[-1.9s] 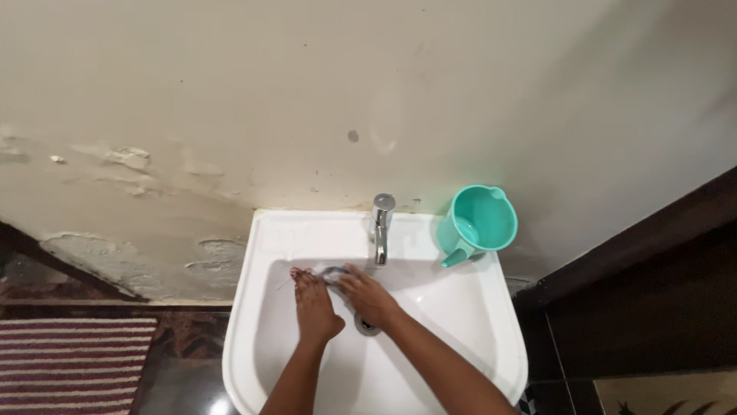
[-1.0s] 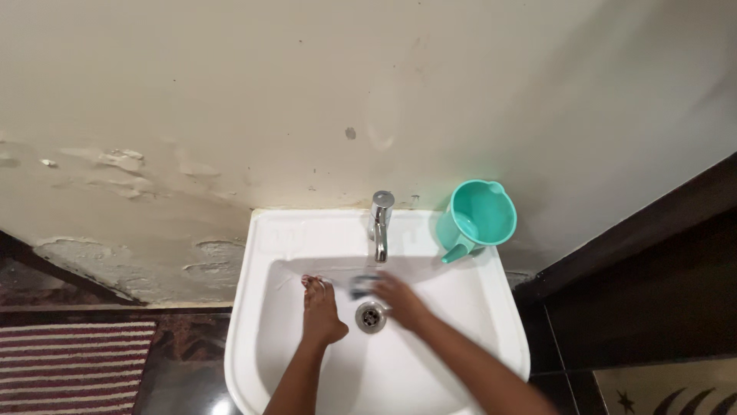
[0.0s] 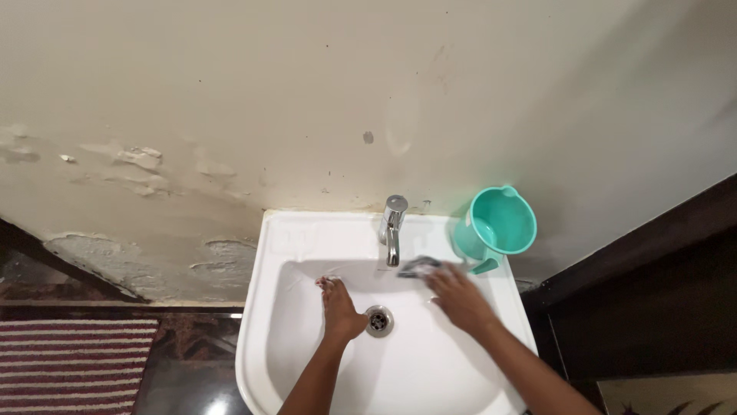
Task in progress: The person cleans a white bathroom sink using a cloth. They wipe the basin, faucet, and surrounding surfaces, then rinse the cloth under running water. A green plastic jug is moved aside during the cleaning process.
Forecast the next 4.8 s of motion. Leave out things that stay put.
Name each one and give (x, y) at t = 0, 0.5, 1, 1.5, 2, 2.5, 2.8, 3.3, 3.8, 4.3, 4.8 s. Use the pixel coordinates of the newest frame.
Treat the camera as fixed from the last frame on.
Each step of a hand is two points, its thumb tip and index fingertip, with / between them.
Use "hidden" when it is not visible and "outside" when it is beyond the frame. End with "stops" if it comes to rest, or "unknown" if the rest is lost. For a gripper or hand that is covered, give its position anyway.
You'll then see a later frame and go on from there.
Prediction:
small soapy blue-grey cloth: (419, 267) (373, 266) (329, 233) (330, 230) (363, 227) (307, 224) (297, 248) (343, 218) (360, 240) (416, 238) (417, 243)
left hand: (365, 314)/(332, 277) (350, 302)/(325, 272) (310, 283)/(310, 263) (318, 273)/(309, 249) (293, 305)/(294, 262) (298, 294)/(279, 247) (294, 289)/(274, 242) (297, 288)/(275, 246) (292, 281)/(282, 247) (376, 290)/(365, 247) (389, 307)/(374, 253)
right hand: (430, 303)/(424, 278) (391, 294)/(378, 277) (322, 259)/(322, 235) (322, 256)/(320, 236) (342, 245)/(347, 229) (297, 244)/(294, 228) (289, 267)/(283, 248) (327, 239)/(333, 221) (351, 258)/(357, 236) (405, 255)/(410, 236) (407, 260)/(410, 241)

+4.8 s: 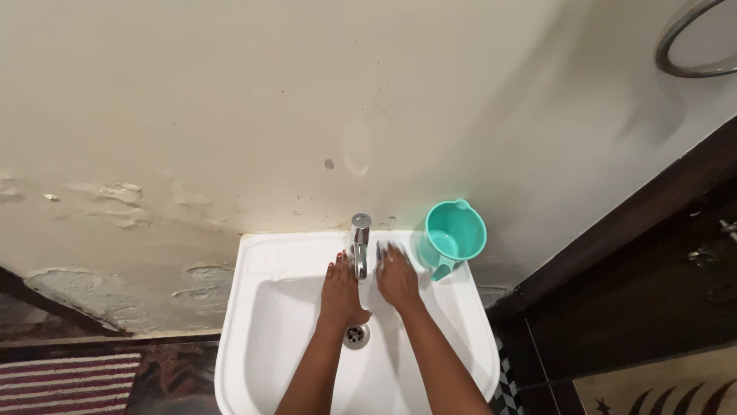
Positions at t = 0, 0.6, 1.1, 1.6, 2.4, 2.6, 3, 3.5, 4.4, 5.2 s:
small soapy blue-grey cloth: (388, 250) (387, 256) (387, 262) (386, 241) (387, 237) (378, 241) (371, 242) (382, 263) (379, 261) (382, 248)
right hand: (380, 266)/(382, 249) (387, 265)/(384, 255) (389, 273)/(381, 261) (377, 255)/(379, 241) (382, 250)/(386, 235) (377, 257)/(371, 241) (375, 251)/(371, 236) (376, 276)/(379, 257) (387, 262)/(385, 263) (379, 264)/(377, 254)

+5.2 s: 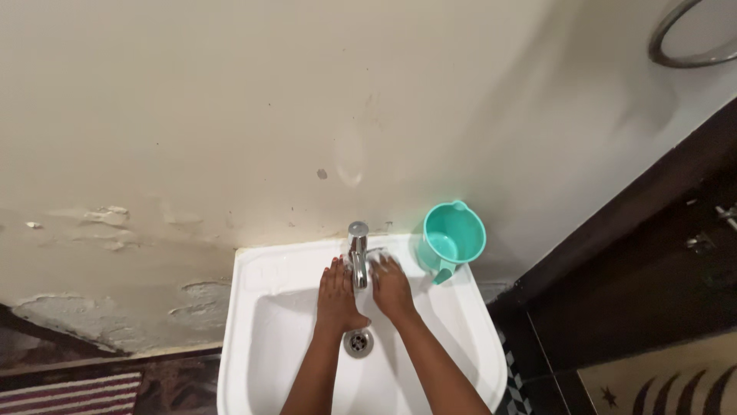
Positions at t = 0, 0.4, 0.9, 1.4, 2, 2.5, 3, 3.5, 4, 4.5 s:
green plastic jug: (450, 237) (450, 237) (450, 237) (450, 237) (458, 243) (450, 244) (303, 246) (296, 257) (288, 254) (288, 254)
small soapy blue-grey cloth: (378, 257) (378, 256) (380, 258) (393, 288) (440, 306) (437, 294) (411, 276) (403, 272) (409, 267) (407, 251)
left hand: (365, 323)/(344, 269) (363, 322)/(345, 268) (356, 329)/(345, 273) (386, 334)/(379, 302) (454, 284)/(434, 274) (433, 277)/(419, 265) (307, 284)/(294, 285) (301, 294)/(285, 290) (356, 307)/(352, 295) (391, 284)/(385, 262)
right hand: (376, 274)/(373, 264) (375, 272)/(372, 256) (373, 273)/(377, 258) (408, 302)/(398, 287) (439, 311)/(435, 307) (442, 302)/(438, 292) (417, 282)/(409, 270) (406, 279)/(400, 266) (411, 274)/(408, 261) (399, 270)/(401, 255)

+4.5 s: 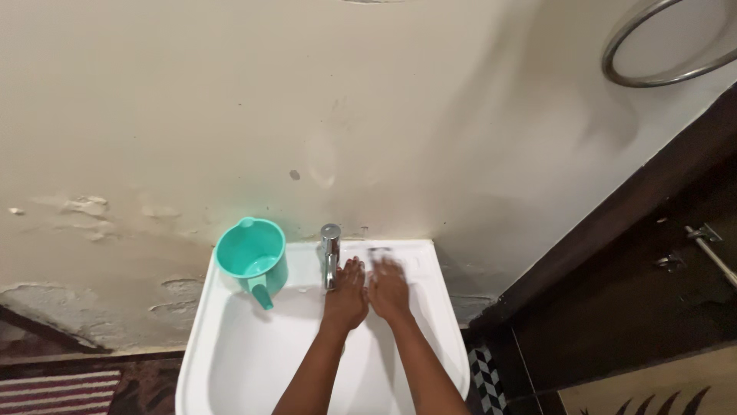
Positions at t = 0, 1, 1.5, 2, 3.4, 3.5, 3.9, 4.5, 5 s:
small soapy blue-grey cloth: (381, 256) (416, 250) (414, 251) (413, 257) (386, 252) (386, 250) (409, 248) (405, 253) (394, 255)
left hand: (363, 288)/(358, 266) (362, 282)/(356, 260) (362, 283)/(356, 258) (362, 283)/(357, 259) (366, 307)/(350, 254) stops
right hand: (372, 274)/(376, 260) (392, 267)/(413, 255) (387, 264)/(409, 257) (389, 269)/(409, 259) (377, 267)/(378, 253) (374, 267)/(377, 253) (387, 265)/(401, 250) (384, 267)/(399, 255) (382, 270)/(390, 256)

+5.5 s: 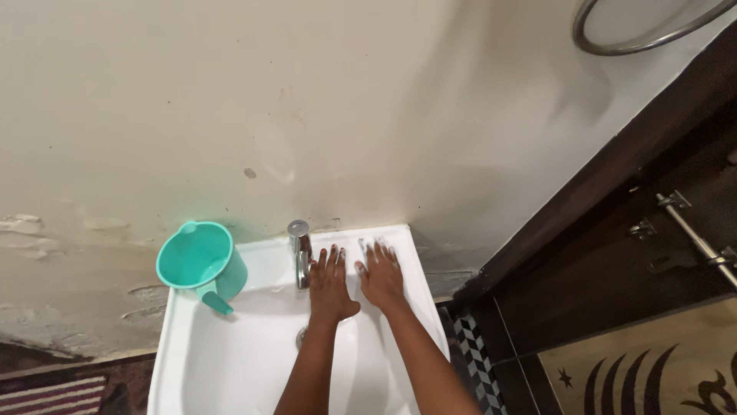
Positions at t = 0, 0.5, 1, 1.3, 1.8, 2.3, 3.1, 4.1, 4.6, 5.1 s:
small soapy blue-grey cloth: (373, 247) (361, 253) (394, 250) (403, 274) (409, 272) (403, 258) (349, 267) (330, 257) stops
left hand: (351, 304)/(339, 251) (355, 300)/(340, 253) (347, 306)/(340, 254) (348, 311)/(340, 255) (348, 311)/(340, 255) (350, 308)/(342, 254) (343, 320)/(335, 276) (300, 285)/(297, 276) stops
right hand: (359, 265)/(369, 247) (353, 269)/(356, 251) (377, 264)/(394, 248) (384, 287)/(407, 267) (391, 289)/(412, 268) (396, 274)/(405, 257) (349, 284)/(352, 266) (338, 262)/(333, 263) (335, 254)/(335, 256) (335, 260)/(329, 259)

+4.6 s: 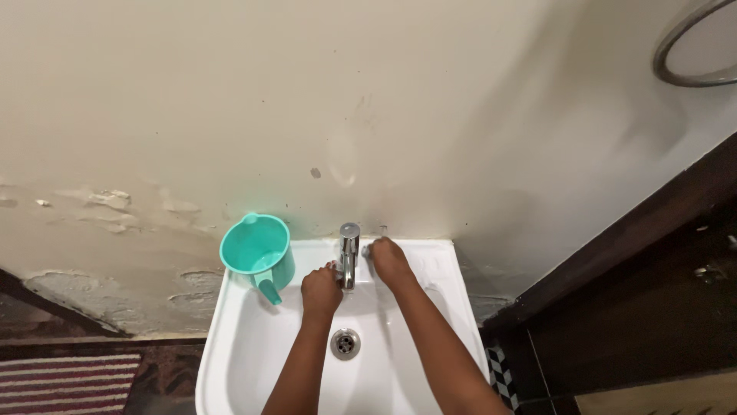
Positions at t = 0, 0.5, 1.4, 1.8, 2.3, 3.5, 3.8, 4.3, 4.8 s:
small soapy blue-grey cloth: (368, 250) (368, 252) (410, 247) (397, 249) (370, 255) (387, 286) (317, 297) (403, 310) (328, 357)
left hand: (334, 279)/(332, 274) (336, 281)/(333, 269) (335, 283)/(337, 270) (337, 282)/(339, 268) (338, 283)/(339, 266) (307, 323)/(300, 284) (304, 321)/(304, 288) (302, 337)/(300, 298) (288, 359)/(283, 324)
right hand: (372, 253)/(371, 255) (371, 259)/(365, 258) (401, 262)/(411, 252) (392, 263)/(398, 252) (359, 276)/(363, 260) (397, 316)/(387, 290) (319, 329)/(313, 302) (401, 345)/(400, 316) (326, 390)/(326, 366)

